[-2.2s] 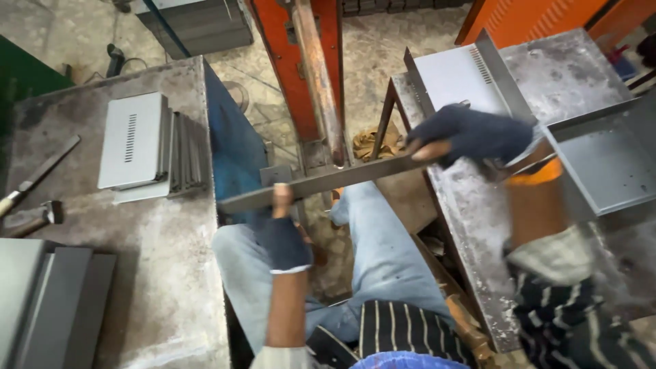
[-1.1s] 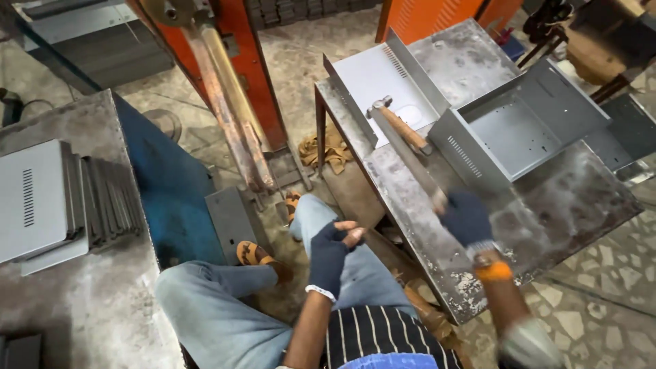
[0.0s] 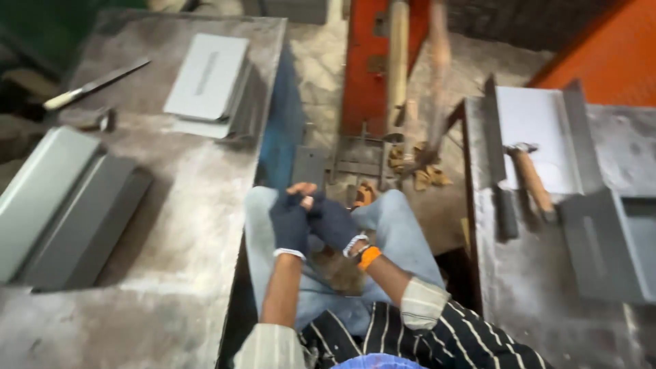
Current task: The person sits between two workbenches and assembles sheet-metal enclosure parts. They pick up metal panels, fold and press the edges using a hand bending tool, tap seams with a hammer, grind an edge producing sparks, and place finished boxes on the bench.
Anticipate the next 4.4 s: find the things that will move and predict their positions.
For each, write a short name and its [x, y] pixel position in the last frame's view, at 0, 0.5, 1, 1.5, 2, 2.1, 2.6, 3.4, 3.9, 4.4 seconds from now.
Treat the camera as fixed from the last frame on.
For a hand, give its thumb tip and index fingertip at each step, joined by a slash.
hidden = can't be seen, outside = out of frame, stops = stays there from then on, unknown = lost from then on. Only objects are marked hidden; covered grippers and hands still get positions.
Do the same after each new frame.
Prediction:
gray folded sheet-metal enclosure body: [43, 200] [7, 206] [85, 216] [94, 238] hidden hidden [505, 94] [445, 130] [451, 138] [436, 121]
gray folded sheet-metal enclosure body: [82, 220] [75, 219] [149, 237] [180, 248] stops
gray folded sheet-metal enclosure body: [121, 220] [103, 226] [168, 240] hidden hidden hidden hidden hidden hidden hidden
left hand: [307, 204]/[305, 190] [68, 221]/outside [131, 237]/[49, 223] [167, 241]/[109, 235] [132, 235]/[60, 219] [115, 227]/outside [428, 201]/[370, 139] [404, 220]/[403, 201] [314, 164]/[325, 175] [208, 97]/[157, 82]
right hand: [310, 221]/[306, 211] [262, 237]/[261, 232] [256, 232]/[256, 226] [202, 242]/[172, 197] [192, 227]/[158, 171] [203, 208]/[210, 139] [514, 186]/[501, 171] [420, 198]/[416, 183] [388, 226]/[399, 205] [391, 229]/[398, 200]

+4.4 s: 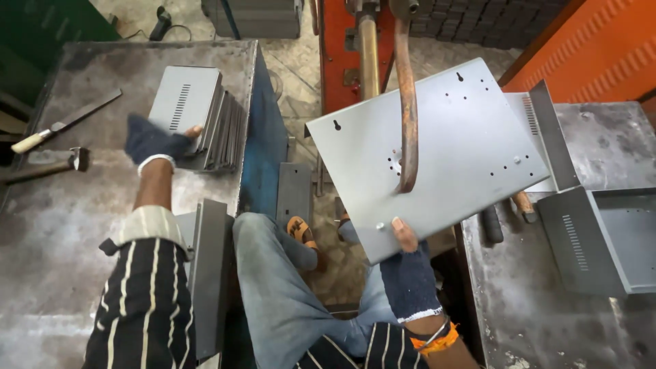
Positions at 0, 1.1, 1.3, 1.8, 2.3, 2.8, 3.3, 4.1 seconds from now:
gray folded sheet-metal enclosure body: [425, 156] [424, 159] [427, 161] [428, 158] [434, 144] [455, 111] [458, 107] [443, 103]
small gray vented metal panel: [182, 106] [272, 199] [310, 204] [331, 202] [341, 192] [361, 140] [362, 134] [353, 135]
left hand: [196, 125]/[143, 114] [280, 202]/[306, 202] [298, 204]/[324, 220] [316, 186]/[342, 192] [362, 213]/[341, 183] [400, 208]/[353, 143] [402, 210]/[356, 135] [397, 207]/[349, 136]
right hand: [388, 252]/[393, 224] [388, 254]/[392, 226] [390, 251]/[392, 229] [396, 236]/[395, 217] [410, 218]/[407, 206] [434, 175]/[420, 164] [419, 181]/[417, 166] [415, 175]/[409, 164]

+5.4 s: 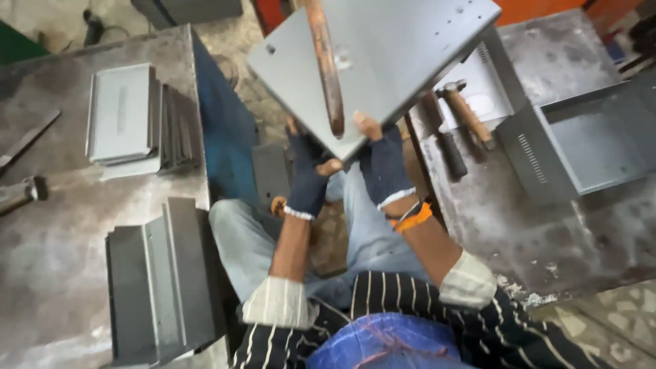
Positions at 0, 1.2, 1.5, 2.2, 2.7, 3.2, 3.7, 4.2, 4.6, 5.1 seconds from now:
gray folded sheet-metal enclosure body: [369, 53] [372, 80] [371, 74] [373, 75] [384, 84] [374, 89] [372, 76] [370, 75] [373, 68] [382, 66]
small gray vented metal panel: [289, 113] [366, 167] [368, 164] [370, 165] [370, 173] [367, 176] [367, 163] [371, 163] [377, 155] [396, 155]
left hand: [345, 166]/[290, 117] [302, 153]/[303, 122] [304, 151]/[308, 128] [302, 154]/[309, 130] [230, 133]/[222, 116] [298, 158]/[299, 124] [302, 151]/[312, 131] [302, 154]/[310, 138] [314, 148]/[316, 126] [335, 164]/[326, 138]
right hand: [361, 125]/[359, 122] [442, 117]/[432, 114] [441, 110]/[427, 106] [442, 115]/[430, 94] [443, 131]/[431, 116] [438, 126]/[422, 113] [443, 111]/[428, 93] [439, 113]/[427, 89] [443, 92]/[426, 90] [459, 84]/[438, 85]

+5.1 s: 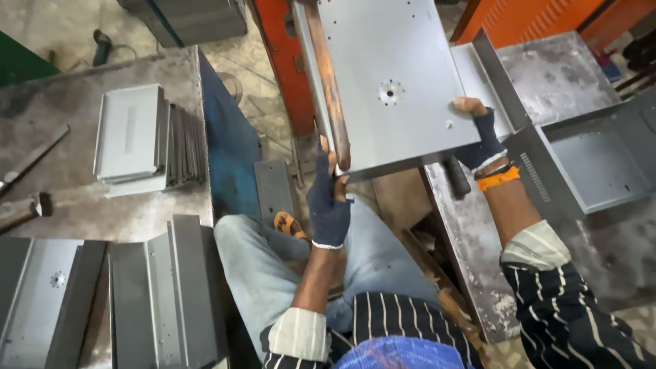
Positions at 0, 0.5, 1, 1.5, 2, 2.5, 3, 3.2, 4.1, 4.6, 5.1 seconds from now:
gray folded sheet-metal enclosure body: [387, 80] [382, 78] [356, 92] [326, 92] [300, 104] [400, 105] [365, 168] [382, 161] [436, 127] [434, 129] [420, 122]
small gray vented metal panel: [402, 166] [390, 165] [367, 176] [332, 179] [302, 187] [381, 184] [327, 179] [327, 169] [342, 173] [342, 180] [328, 160]
left hand: [341, 175]/[332, 149] [325, 171]/[314, 144] [300, 180]/[296, 162] [265, 183]/[269, 176] [238, 192]/[244, 181] [331, 167]/[312, 154] [322, 136]/[302, 129] [331, 134]/[315, 120] [349, 171]/[329, 129] [346, 179]/[330, 140] [332, 149]/[315, 116]
right hand: [463, 97]/[443, 98] [456, 103]/[439, 103] [429, 115]/[421, 116] [397, 118]/[384, 118] [364, 129]/[355, 123] [447, 153]/[431, 143] [395, 131]/[419, 97] [358, 113]/[365, 112] [364, 115]/[387, 126] [365, 126]/[385, 134] [354, 104]/[375, 112]

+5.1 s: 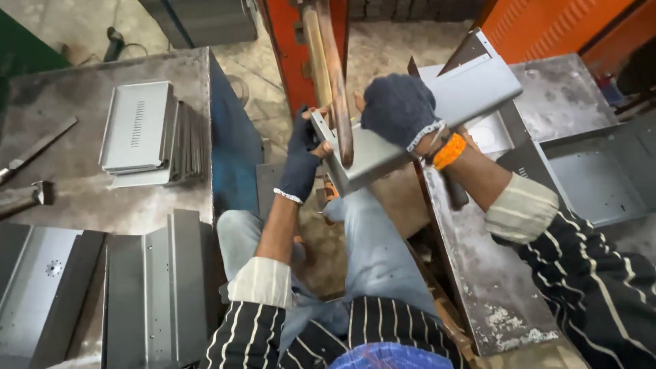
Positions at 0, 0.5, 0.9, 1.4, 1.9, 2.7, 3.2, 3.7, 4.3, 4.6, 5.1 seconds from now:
gray folded sheet-metal enclosure body: [422, 123] [416, 120] [420, 138] [374, 289] [314, 340] [267, 119] [273, 124] [278, 118] [260, 107] [259, 106] [250, 111]
small gray vented metal panel: [328, 156] [330, 159] [333, 173] [304, 248] [338, 242] [364, 151] [362, 150] [366, 145] [360, 132] stops
left hand: [333, 145]/[318, 111] [285, 129]/[325, 117] [291, 142]/[329, 126] [241, 204]/[272, 185] [274, 213]/[282, 207] [321, 123]/[305, 129] [319, 119]/[302, 128] [322, 121]/[306, 130] [318, 113]/[303, 117] [320, 102]/[308, 105] [325, 107]/[314, 106]
right hand: [357, 101]/[378, 111] [372, 119]/[379, 119] [367, 125]/[385, 129] [363, 179]/[387, 203] [410, 193]/[403, 178] [351, 173]/[365, 121] [350, 170]/[361, 123] [354, 169]/[363, 121] [357, 145]/[356, 110] [361, 123]/[356, 100] [366, 130]/[361, 109]

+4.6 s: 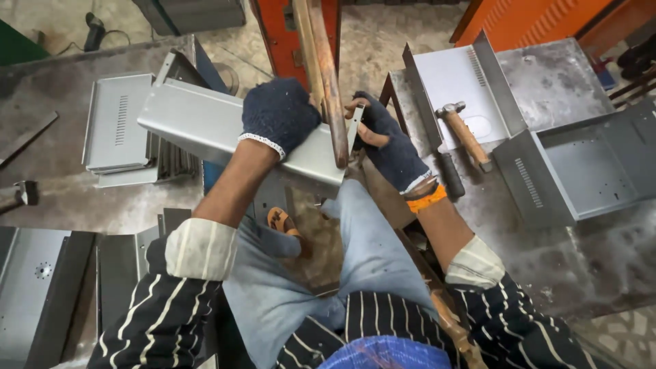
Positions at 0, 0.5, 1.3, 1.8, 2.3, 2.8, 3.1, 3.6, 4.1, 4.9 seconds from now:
gray folded sheet-metal enclosure body: [246, 131] [238, 137] outside [590, 357] [655, 134] outside [552, 213] stops
gray folded sheet-metal enclosure body: [138, 251] [138, 251] [138, 251] [138, 251] [138, 251] [138, 251] [138, 251] [138, 251] [129, 332] outside
small gray vented metal panel: [354, 138] [353, 141] [422, 256] outside outside outside outside hidden hidden hidden
left hand: [314, 105]/[301, 108] [319, 110]/[307, 110] [347, 193]/[333, 199] [561, 267]/[507, 278] [596, 274]/[567, 273] [516, 228]/[503, 224] [422, 204]/[411, 196] [210, 265]/[170, 267] [184, 308]/[126, 302] [128, 320]/[69, 327]
right hand: [357, 126]/[350, 102] [361, 134]/[356, 112] [398, 220]/[396, 162] [592, 176]/[564, 176] outside [651, 168]/[645, 182] [420, 216]/[415, 204] [264, 275]/[271, 263] [248, 291]/[254, 278] [195, 314]/[242, 210]

